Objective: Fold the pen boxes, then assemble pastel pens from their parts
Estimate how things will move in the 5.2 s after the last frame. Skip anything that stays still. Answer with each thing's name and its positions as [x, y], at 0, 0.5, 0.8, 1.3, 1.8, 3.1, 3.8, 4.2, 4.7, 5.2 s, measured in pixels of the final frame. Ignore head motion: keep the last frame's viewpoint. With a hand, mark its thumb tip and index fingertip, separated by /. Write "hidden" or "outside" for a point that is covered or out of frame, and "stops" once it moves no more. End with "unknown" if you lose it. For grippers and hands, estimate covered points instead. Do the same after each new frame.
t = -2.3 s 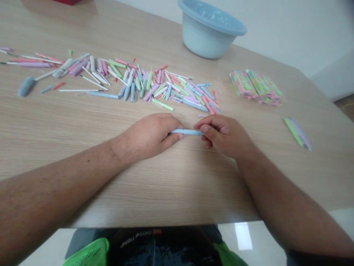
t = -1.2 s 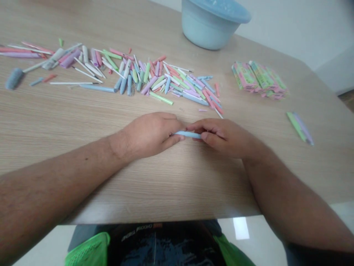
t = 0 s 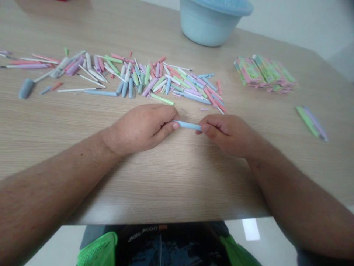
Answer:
left hand: [179, 126]/[169, 129] [179, 120]/[165, 131] [179, 118]/[166, 131] [180, 117]/[167, 130] [181, 117]/[168, 131] [181, 121]/[168, 132] [185, 123]/[167, 132] [182, 124]/[168, 131] [182, 126]/[167, 131] [184, 128]/[169, 132]
right hand: [198, 128]/[200, 136] [197, 130]/[201, 131] [196, 129]/[199, 130] [203, 128]/[204, 129] [202, 130]/[202, 129] [197, 130]/[200, 132] [199, 132]/[199, 133] [195, 133]/[199, 137] [195, 135]/[200, 139] [194, 137]/[198, 143]

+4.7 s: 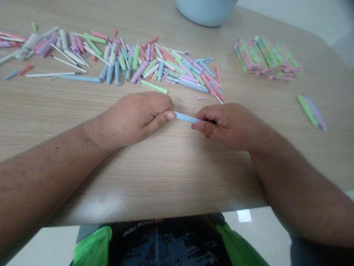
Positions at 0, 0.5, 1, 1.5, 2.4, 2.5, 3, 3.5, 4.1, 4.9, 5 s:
light blue pen: [192, 120] [191, 123] [192, 125] [191, 121] [189, 119] [191, 127] [190, 122] stops
right hand: [191, 126]/[197, 131] [190, 128]/[194, 134] [188, 130]/[193, 137] [187, 127]/[191, 135] [189, 126]/[193, 129] [189, 132]/[194, 140] [186, 128]/[192, 138] [188, 129]/[190, 137] [186, 126]/[192, 128] [188, 129]/[193, 136] [187, 127]/[194, 132]

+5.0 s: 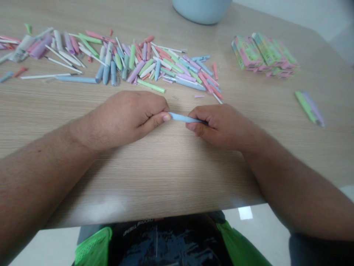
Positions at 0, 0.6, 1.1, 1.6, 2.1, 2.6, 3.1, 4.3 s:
light blue pen: [186, 120] [186, 120] [199, 93] [249, 80] [253, 88] [249, 91] [247, 93] [195, 109]
left hand: [171, 116]/[158, 123] [172, 118]/[158, 122] [167, 100]/[159, 119] [173, 113]/[167, 118] [174, 117]/[168, 121] [174, 119]/[169, 121] [173, 120]/[169, 122] [176, 121]/[188, 105]
right hand: [185, 126]/[192, 131] [185, 126]/[196, 135] [222, 87]/[202, 87] [299, 21]/[251, 79] [343, 5]/[251, 102] outside/[266, 98] [331, 17]/[259, 96] [190, 114]/[180, 120]

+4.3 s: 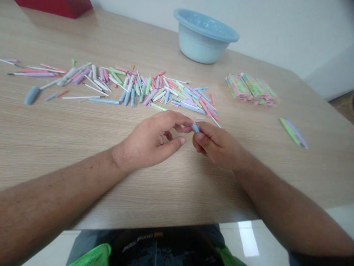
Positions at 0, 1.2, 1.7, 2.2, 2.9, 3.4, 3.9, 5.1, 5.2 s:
light blue pen: [197, 130] [190, 143] [188, 144] [191, 145] [191, 135] [189, 130] [188, 126] [188, 134] [202, 123]
left hand: [182, 139]/[192, 127] [171, 140]/[173, 142] [171, 142]/[172, 143] [178, 143]/[178, 143] [178, 133]/[178, 133] [174, 127]/[173, 127] [172, 123]/[171, 121] [182, 136]/[183, 128] [182, 134]/[181, 117]
right hand: [193, 134]/[185, 138] [186, 149]/[190, 155] [185, 150]/[189, 155] [185, 150]/[187, 152] [189, 140]/[190, 145] [191, 134]/[190, 141] [191, 132]/[193, 138] [188, 136]/[180, 121] [193, 129]/[186, 121]

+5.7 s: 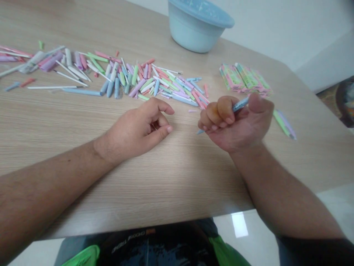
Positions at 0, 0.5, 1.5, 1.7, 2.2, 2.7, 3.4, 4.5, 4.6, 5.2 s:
light blue pen: [226, 115] [223, 116] [216, 120] [215, 122] [212, 122] [217, 120] [213, 122] [186, 120] [185, 121] [181, 121]
left hand: [170, 130]/[170, 116] [170, 131]/[171, 120] [181, 146]/[182, 142] [182, 146]/[182, 145] [180, 145]/[182, 145] [178, 146]/[180, 141] [177, 142]/[179, 139] [166, 123]/[158, 129] [166, 123]/[157, 129] [164, 124]/[163, 126]
right hand: [265, 70]/[220, 123] [237, 94]/[195, 126] [258, 89]/[237, 123] [252, 87]/[231, 124] [255, 84]/[224, 123] [265, 78]/[238, 122] [264, 77]/[228, 122] [189, 121]/[188, 120] [189, 123]/[187, 123] [189, 123]/[188, 126]

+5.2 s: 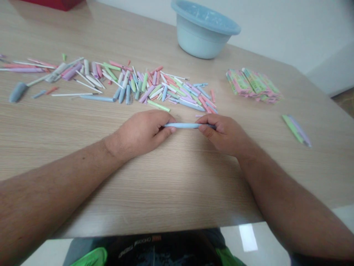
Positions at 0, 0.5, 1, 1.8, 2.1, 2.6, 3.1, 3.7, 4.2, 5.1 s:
light blue pen: [189, 126] [186, 131] [186, 132] [242, 103] [260, 113] [258, 115] [263, 116] stops
pink pen barrel: [205, 104] [205, 104] [205, 104] [205, 104] [205, 104] [205, 104] [205, 104] [205, 103] [189, 109] [179, 131]
left hand: [172, 129]/[170, 130] [174, 131]/[173, 132] [174, 133]/[176, 131] [170, 128]/[168, 130] [171, 128]/[168, 131] [171, 128]/[169, 131] [172, 132]/[173, 136] [171, 134]/[174, 136] [178, 118]/[181, 115] [180, 132]/[181, 131]
right hand: [197, 128]/[195, 130] [191, 136]/[186, 135] [191, 137]/[187, 136] [245, 111]/[242, 111] [259, 119]/[258, 119] [261, 113]/[263, 109] [215, 111]/[212, 105] [211, 113]/[209, 108] [198, 124]/[202, 117] [191, 135]/[191, 132]

